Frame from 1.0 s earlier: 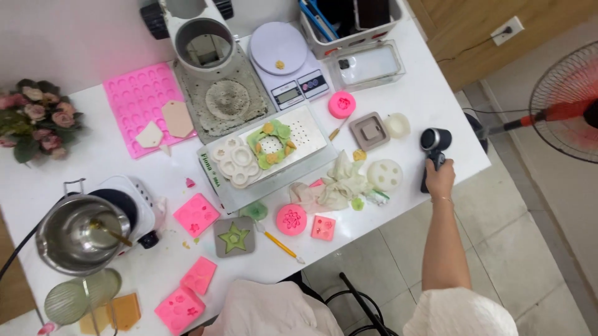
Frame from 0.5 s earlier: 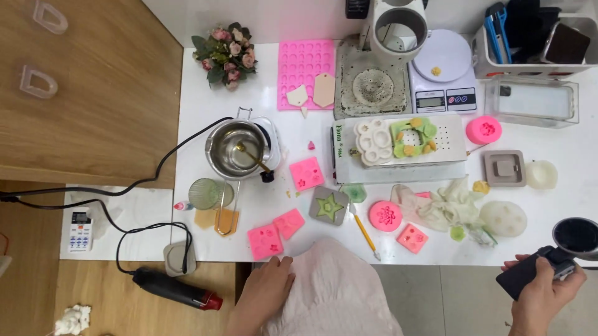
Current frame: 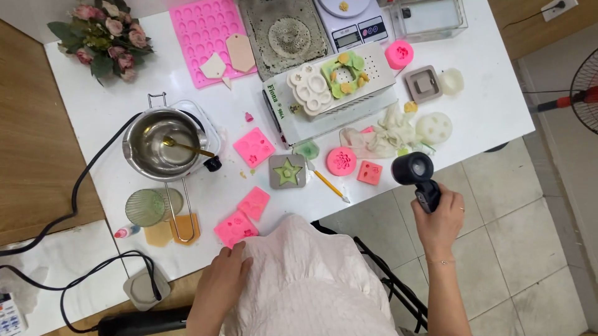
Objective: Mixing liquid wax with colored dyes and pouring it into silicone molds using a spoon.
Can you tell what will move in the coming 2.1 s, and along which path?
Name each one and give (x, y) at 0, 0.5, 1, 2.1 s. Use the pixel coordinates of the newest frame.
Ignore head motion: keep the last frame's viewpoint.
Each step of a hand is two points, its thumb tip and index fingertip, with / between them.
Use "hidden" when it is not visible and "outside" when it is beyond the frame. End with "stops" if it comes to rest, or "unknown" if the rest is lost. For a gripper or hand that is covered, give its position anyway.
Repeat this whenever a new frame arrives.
black handheld fan: (419, 180) (405, 177) stops
right hand: (418, 199)/(440, 182) (403, 199)/(424, 185) stops

